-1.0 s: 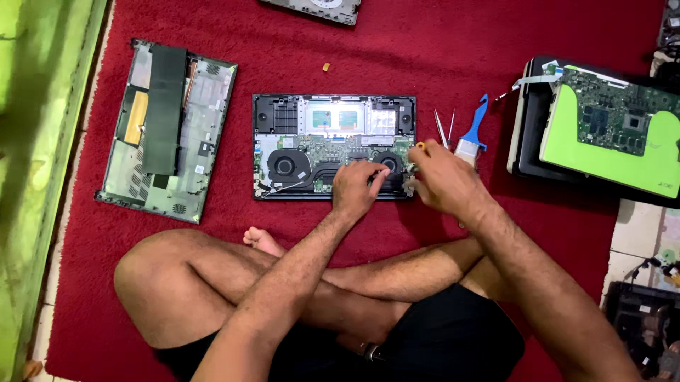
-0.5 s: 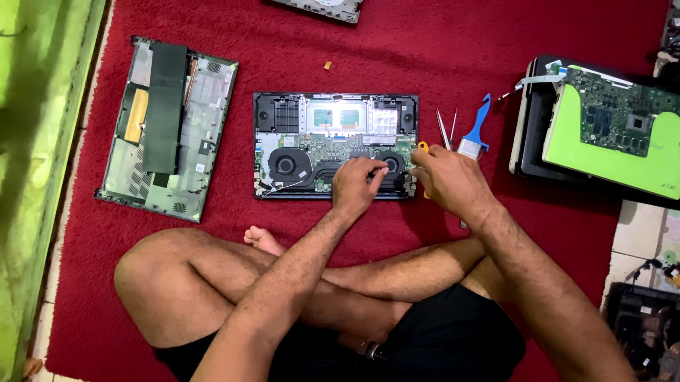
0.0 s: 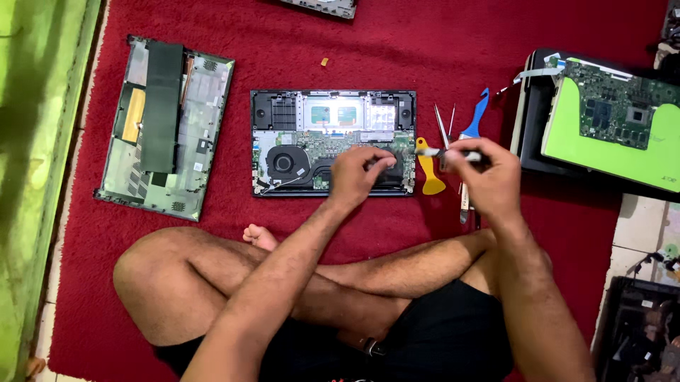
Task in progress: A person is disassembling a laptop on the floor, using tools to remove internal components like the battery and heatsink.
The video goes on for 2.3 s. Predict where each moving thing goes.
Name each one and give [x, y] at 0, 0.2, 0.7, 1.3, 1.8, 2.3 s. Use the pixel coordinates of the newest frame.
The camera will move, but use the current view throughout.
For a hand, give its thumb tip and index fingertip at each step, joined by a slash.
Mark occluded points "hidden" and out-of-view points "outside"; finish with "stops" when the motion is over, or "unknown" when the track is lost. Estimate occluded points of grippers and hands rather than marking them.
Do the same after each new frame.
silver precision screwdriver: [450, 155] [455, 163] [443, 182] [435, 174] [433, 174] [322, 161]
left hand: [393, 161]/[391, 157] [368, 134]/[371, 146] [160, 110]/[154, 112] [205, 128]/[204, 125] [213, 123]/[203, 124] [252, 174]/[250, 176]
right hand: [445, 152]/[449, 147] [454, 162]/[461, 154] [437, 179]/[441, 175] [430, 172]/[435, 167] [427, 172]/[432, 167] [321, 161]/[321, 154]

